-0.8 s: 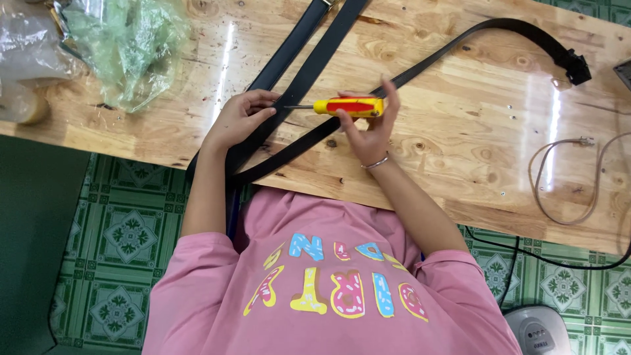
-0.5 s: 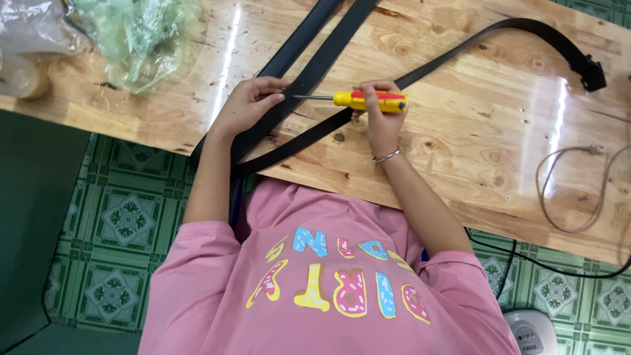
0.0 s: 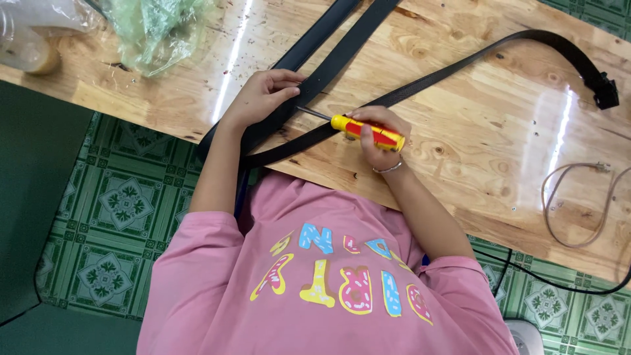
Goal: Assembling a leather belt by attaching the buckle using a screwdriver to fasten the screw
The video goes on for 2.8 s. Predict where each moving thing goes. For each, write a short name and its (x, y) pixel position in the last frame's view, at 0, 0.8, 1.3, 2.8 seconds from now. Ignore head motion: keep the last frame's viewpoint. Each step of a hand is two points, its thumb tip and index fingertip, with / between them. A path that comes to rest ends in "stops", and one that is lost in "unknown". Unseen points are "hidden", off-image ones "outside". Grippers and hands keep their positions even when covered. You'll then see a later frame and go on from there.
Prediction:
yellow and red screwdriver: (357, 128) (353, 131) (341, 142) (344, 138)
left hand: (299, 90)/(306, 76) (300, 92)/(307, 77) (299, 91)/(307, 80) (294, 99)/(298, 91)
right hand: (361, 123)/(357, 121) (353, 129)/(350, 124) (335, 144)/(335, 136) (336, 137)/(333, 134)

